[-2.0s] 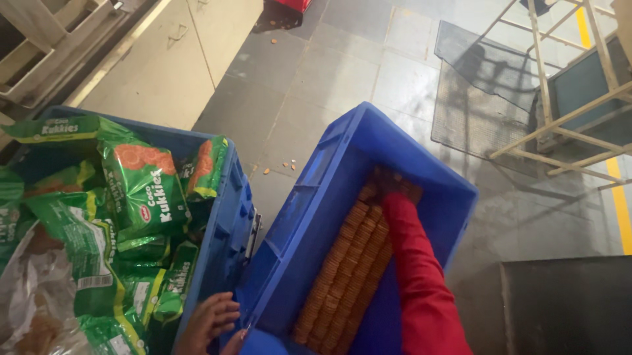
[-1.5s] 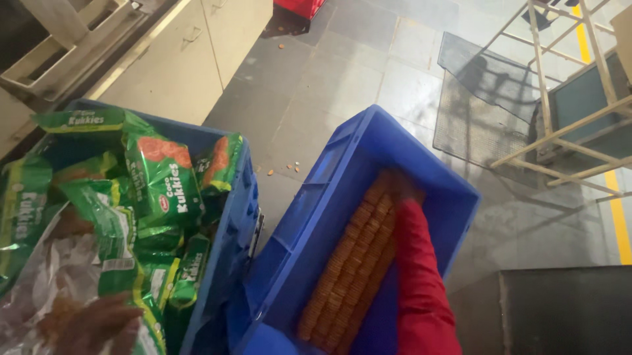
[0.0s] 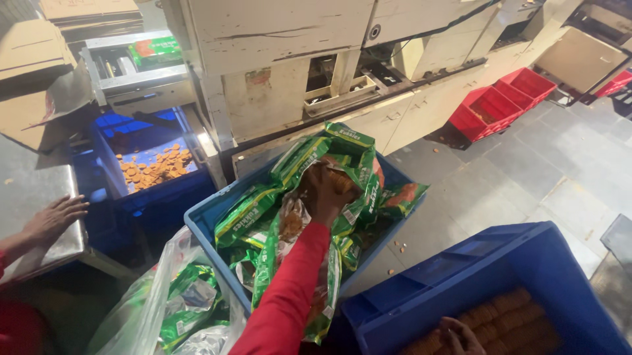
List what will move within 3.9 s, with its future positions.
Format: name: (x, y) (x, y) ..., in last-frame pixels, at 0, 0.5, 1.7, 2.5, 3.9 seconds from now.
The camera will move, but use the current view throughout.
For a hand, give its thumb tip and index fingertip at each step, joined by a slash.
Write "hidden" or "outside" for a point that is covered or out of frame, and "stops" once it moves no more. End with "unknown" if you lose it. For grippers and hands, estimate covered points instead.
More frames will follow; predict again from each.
tall stack of round biscuits: (339, 183) (347, 187) (398, 254) (422, 307) outside
left hand: (362, 191)/(324, 155) (363, 193)/(341, 162) (371, 257)/(377, 234) (396, 347)/(407, 274) (276, 257)/(271, 249)
right hand: (444, 319)/(441, 306) (439, 320)/(436, 309) (395, 312)/(409, 276) (384, 340)/(404, 289) (374, 353)/(377, 336)

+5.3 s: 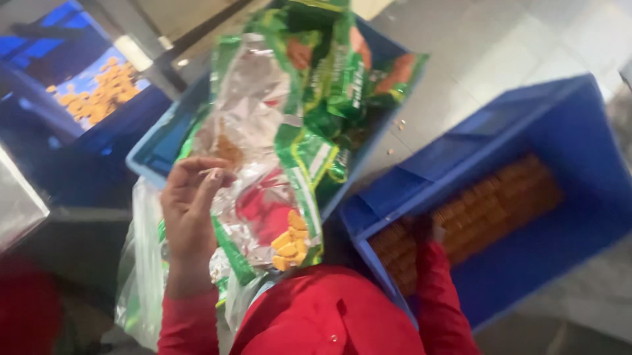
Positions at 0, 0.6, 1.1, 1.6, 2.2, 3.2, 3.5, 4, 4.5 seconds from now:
large torn green foil wrapper: (259, 163) (259, 163) (259, 163) (259, 163) (264, 152) (283, 24) (236, 51) (240, 37) (208, 96)
single round biscuit: hidden hidden hidden (415, 227) (367, 143) hidden hidden hidden hidden
left hand: (216, 174)/(213, 162) (188, 216)/(200, 193) (203, 216)/(213, 193) (203, 225)/(214, 203) (220, 207)/(220, 196) outside outside outside (164, 157)/(157, 141)
right hand: (396, 213)/(418, 206) (400, 208)/(416, 204) (398, 210)/(409, 206) (420, 217)/(425, 211) (382, 144)/(383, 135) (349, 132)/(342, 113) (329, 130)/(324, 107) (314, 137)/(334, 96) (335, 120)/(332, 109)

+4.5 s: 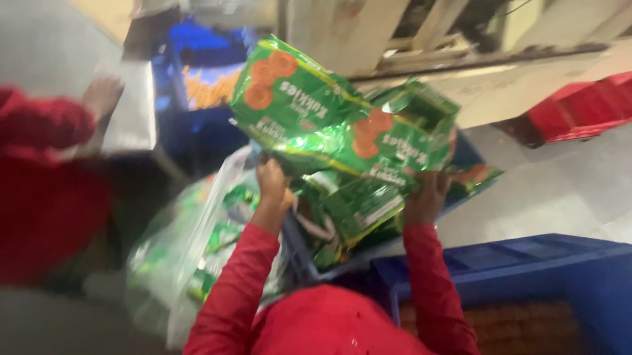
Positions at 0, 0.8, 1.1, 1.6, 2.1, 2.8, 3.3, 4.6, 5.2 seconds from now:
large torn green foil wrapper: (341, 123) (243, 179) (229, 194) (202, 223) (218, 240) stops
small green biscuit packet: (316, 219) (316, 219) (316, 219) (316, 219) (316, 219) (312, 227) (310, 222) (386, 196) (400, 205)
left hand: (274, 150)/(274, 137) (170, 244)/(167, 230) (159, 223)/(150, 205) (167, 236)/(161, 215) (298, 238)/(297, 226) (291, 240)/(297, 236) (288, 214)/(289, 213) (383, 154)/(390, 146) (387, 186)/(390, 170)
right hand: (417, 186)/(420, 176) (290, 171)/(279, 169) (244, 246)/(234, 246) (201, 269)/(179, 262) (339, 225)/(337, 193) (319, 228)/(314, 214) (319, 235)/(319, 218) (408, 200)/(406, 198) (412, 224)/(412, 215)

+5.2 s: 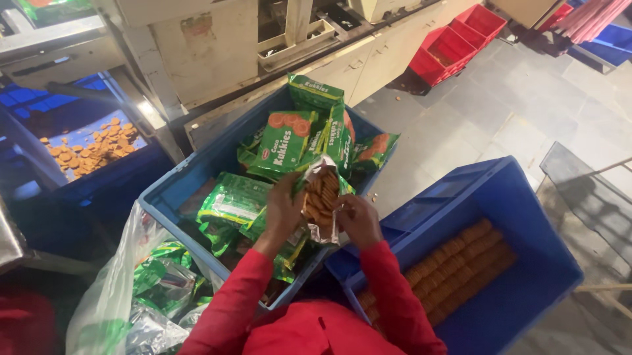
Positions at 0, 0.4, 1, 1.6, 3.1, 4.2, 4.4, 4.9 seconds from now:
small green biscuit packet: (322, 200) (323, 200) (329, 202) (315, 189) (271, 183) stops
stack of round biscuits: hidden hidden hidden (312, 190) (334, 265) (382, 270) (368, 288) hidden
few round biscuits: hidden hidden hidden hidden hidden (468, 249) (502, 251) (492, 239)
left hand: (302, 189)/(299, 173) (307, 188)/(302, 179) (307, 187)/(301, 183) (293, 176)/(289, 167) (327, 260)/(332, 240) (394, 281)/(392, 262) (377, 300)/(378, 276) (350, 325)/(360, 308)
right hand: (339, 212)/(337, 204) (342, 185)/(340, 179) (321, 204)/(319, 194) (319, 201)/(310, 178) (333, 291)/(349, 255) (474, 256)/(480, 247) (503, 241)/(507, 240) (494, 230)/(497, 229)

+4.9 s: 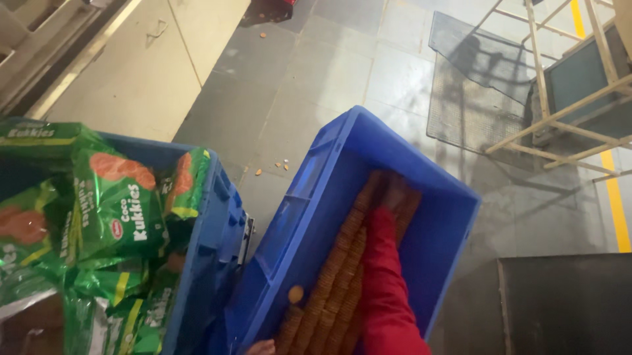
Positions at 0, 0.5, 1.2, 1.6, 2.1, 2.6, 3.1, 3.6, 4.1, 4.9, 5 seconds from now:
stack of round biscuits: hidden hidden hidden outside outside outside (300, 342) (299, 310) (302, 309) (287, 334) (287, 334)
left hand: outside/(290, 332) outside/(281, 332) outside/(284, 331) outside/(258, 340) outside/(238, 340) outside/(268, 341) (279, 325)/(295, 308) (290, 310)/(294, 298) (296, 300)/(291, 296) outside outside
right hand: (385, 176)/(388, 172) (378, 175)/(381, 162) (365, 178)/(373, 162) (322, 249)/(326, 237) (303, 267)/(304, 266) outside/(276, 351) (309, 348)/(322, 310) (291, 311)/(301, 279) (286, 310)/(291, 279) (319, 266)/(319, 259) (327, 258)/(326, 252)

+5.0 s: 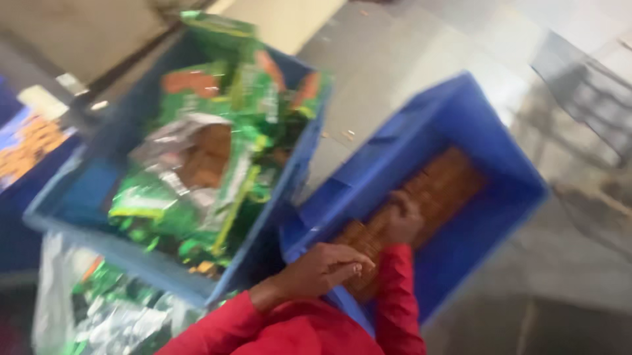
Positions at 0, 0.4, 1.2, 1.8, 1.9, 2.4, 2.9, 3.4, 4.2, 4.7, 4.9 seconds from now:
small green biscuit packet: (197, 163) (221, 159) (242, 147) (250, 147) (249, 151) (248, 158) (228, 170) (221, 168) stops
short stack of round biscuits: hidden hidden hidden hidden hidden (247, 152) (235, 149) (241, 189) (301, 227) (384, 206) (370, 216)
left hand: (353, 265)/(363, 260) (178, 180)/(175, 167) (206, 163)/(201, 142) (210, 165)/(213, 143) (208, 166)/(210, 142) (205, 164)/(209, 145) (199, 163)/(198, 145) (238, 202)/(228, 174) (292, 201)/(312, 195) (327, 229)/(334, 204) (285, 221)/(293, 207)
right hand: (393, 197)/(395, 192) (255, 153)/(247, 145) (229, 145)/(223, 133) (243, 161)/(245, 151) (244, 158)/(247, 147) (226, 149)/(230, 135) (241, 153)/(231, 125) (251, 174)/(223, 156) (300, 246)/(308, 209) (379, 208)/(384, 195) (362, 216)/(368, 200)

